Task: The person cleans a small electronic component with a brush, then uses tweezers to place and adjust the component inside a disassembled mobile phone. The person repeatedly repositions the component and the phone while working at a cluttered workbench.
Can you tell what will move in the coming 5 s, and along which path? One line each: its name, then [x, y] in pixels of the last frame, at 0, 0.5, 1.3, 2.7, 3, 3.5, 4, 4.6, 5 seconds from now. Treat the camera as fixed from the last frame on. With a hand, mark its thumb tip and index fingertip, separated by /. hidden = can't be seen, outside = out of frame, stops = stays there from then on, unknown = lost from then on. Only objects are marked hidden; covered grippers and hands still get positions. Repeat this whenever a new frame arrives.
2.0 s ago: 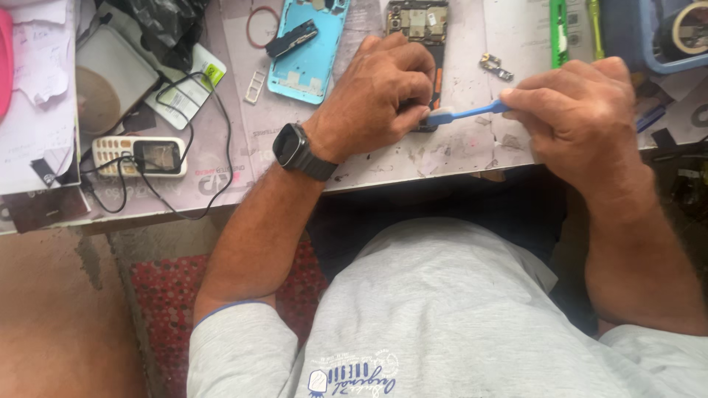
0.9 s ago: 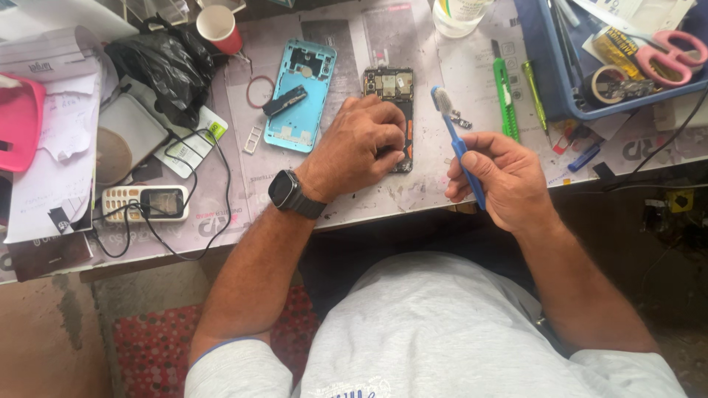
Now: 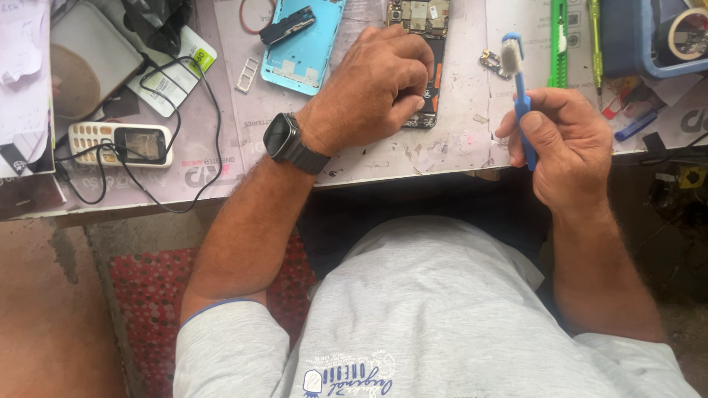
blue toothbrush: [522, 104] [531, 101] [523, 113] [526, 126] [505, 125] [515, 106] [508, 105] [490, 120] [508, 112]
left hand: [420, 92]/[416, 102] [403, 61]/[402, 65] [406, 80]/[407, 79] [434, 106]/[420, 97] [435, 106]/[417, 105] [435, 100]/[418, 101] [432, 104]/[413, 103] stops
right hand: [532, 115]/[523, 107] [541, 114]/[530, 110] [531, 134]/[528, 120] [527, 137]/[544, 119] [507, 131]/[516, 120] [511, 113]/[519, 104] [507, 105]/[516, 102] [502, 117]/[500, 114] [508, 110]/[516, 107]

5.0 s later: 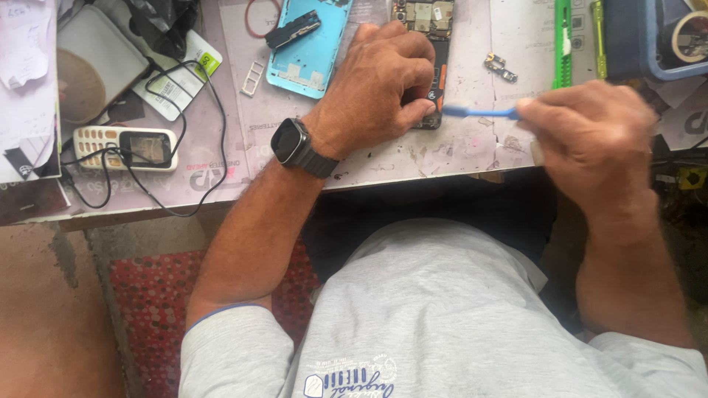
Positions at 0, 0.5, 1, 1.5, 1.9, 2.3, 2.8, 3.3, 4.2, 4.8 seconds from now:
blue toothbrush: [512, 114] [494, 120] [498, 116] [499, 116] [497, 117] [527, 99] [512, 66] [505, 49] [471, 65] [464, 101]
small circuit board: [501, 69] [501, 69] [501, 69] [501, 69] [501, 69] [501, 69] [501, 69] [475, 73] [415, 75] [412, 77]
left hand: [436, 108]/[417, 108] [434, 106]/[417, 107] [435, 103]/[418, 103] [437, 105]/[420, 104] [435, 105]/[419, 104] [433, 105]/[415, 103] [414, 65]/[415, 64] [421, 79]/[420, 71] [402, 81]/[416, 53] [401, 87]/[410, 63]
right hand: [512, 112]/[521, 110] [501, 122]/[506, 116] [499, 119]/[506, 111] [502, 118]/[507, 106] [501, 113]/[506, 108] [536, 102]/[549, 94] [510, 73]/[521, 49] [478, 81]/[483, 71] [468, 100]/[465, 80] [475, 117]/[480, 87]

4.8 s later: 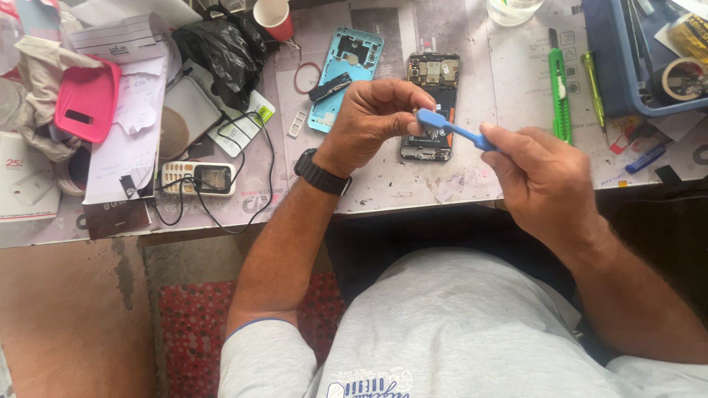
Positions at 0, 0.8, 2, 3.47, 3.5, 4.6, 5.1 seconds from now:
blue toothbrush: [476, 138] [475, 133] [458, 109] [457, 101] [453, 106] [438, 89] [444, 100]
left hand: [419, 127]/[426, 108] [421, 122]/[431, 99] [420, 123]/[424, 100] [409, 92]/[405, 89] [407, 92]/[404, 89] [410, 86]/[402, 87] [406, 82]/[399, 81]
right hand: [487, 152]/[489, 125] [485, 145]/[490, 121] [432, 118]/[441, 119] [467, 126]/[461, 100] [467, 126]/[460, 99] [450, 120]/[446, 86] [462, 123]/[452, 95]

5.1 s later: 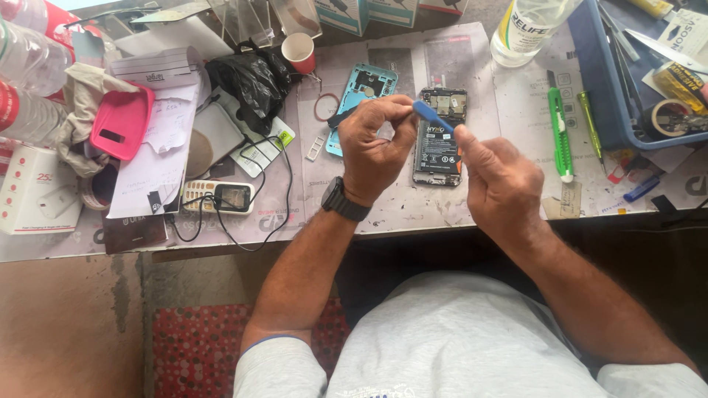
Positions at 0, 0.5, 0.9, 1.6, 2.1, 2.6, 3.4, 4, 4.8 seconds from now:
blue toothbrush: [451, 130] [462, 127] [461, 127] [460, 131] [464, 132] [469, 122] [459, 129] [502, 115] [483, 91]
small circuit board: hidden [422, 109] [422, 108] [422, 108] [422, 108] [423, 108] [426, 107] [427, 106] [445, 120]
left hand: [416, 113]/[410, 112] [419, 116]/[413, 114] [420, 116]/[416, 116] [420, 118]/[415, 116] [422, 116]/[414, 115] [422, 116]/[416, 115] [420, 115]/[415, 113] [424, 115]/[421, 110] [433, 132]/[437, 121]
right hand: [468, 151]/[459, 125] [479, 151]/[470, 126] [481, 153]/[467, 130] [481, 156]/[466, 132] [487, 153]/[477, 130] [487, 147]/[477, 127] [480, 151]/[466, 127] [495, 140]/[508, 104] [462, 121]/[463, 120]

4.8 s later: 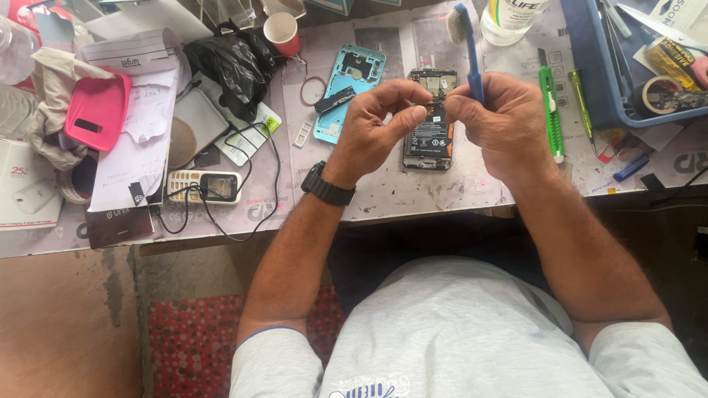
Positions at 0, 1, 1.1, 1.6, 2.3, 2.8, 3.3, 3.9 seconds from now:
blue toothbrush: [473, 72] [445, 114] [452, 105] [511, 91] [489, 101] [500, 111] stops
small circuit board: [436, 103] [402, 90] [405, 89] [427, 86] [456, 120] [448, 133] [438, 143] [449, 144]
left hand: [423, 115]/[428, 104] [397, 91]/[401, 98] [398, 91]/[401, 99] [407, 94]/[411, 102] [442, 124]/[441, 119] [440, 126]/[444, 125] [435, 127]/[417, 111] [400, 116]/[402, 107]
right hand: [453, 104]/[454, 103] [461, 131]/[459, 100] [464, 130]/[461, 101] [524, 116]/[528, 92] [475, 129]/[484, 101] [459, 138]/[456, 128] [452, 151]/[448, 135] [463, 151]/[459, 143]

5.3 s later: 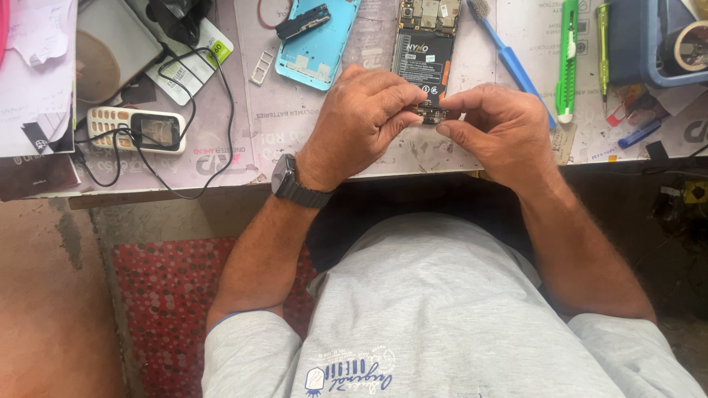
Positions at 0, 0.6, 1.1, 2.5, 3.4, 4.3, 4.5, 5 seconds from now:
small circuit board: [433, 114] [430, 116] [429, 117] [428, 117] [477, 107] [438, 111] stops
left hand: [425, 122]/[422, 97] [421, 124]/[416, 96] [422, 128]/[417, 106] [410, 122]/[411, 121] [400, 87]/[393, 88] [420, 124]/[420, 107] [422, 123]/[419, 116] [423, 115]/[417, 110]
right hand: [442, 125]/[443, 107] [444, 128]/[449, 113] [444, 130]/[447, 116] [445, 128]/[448, 116] [478, 116]/[477, 96] [467, 107]/[457, 94] [459, 110]/[449, 99] [449, 123]/[449, 107]

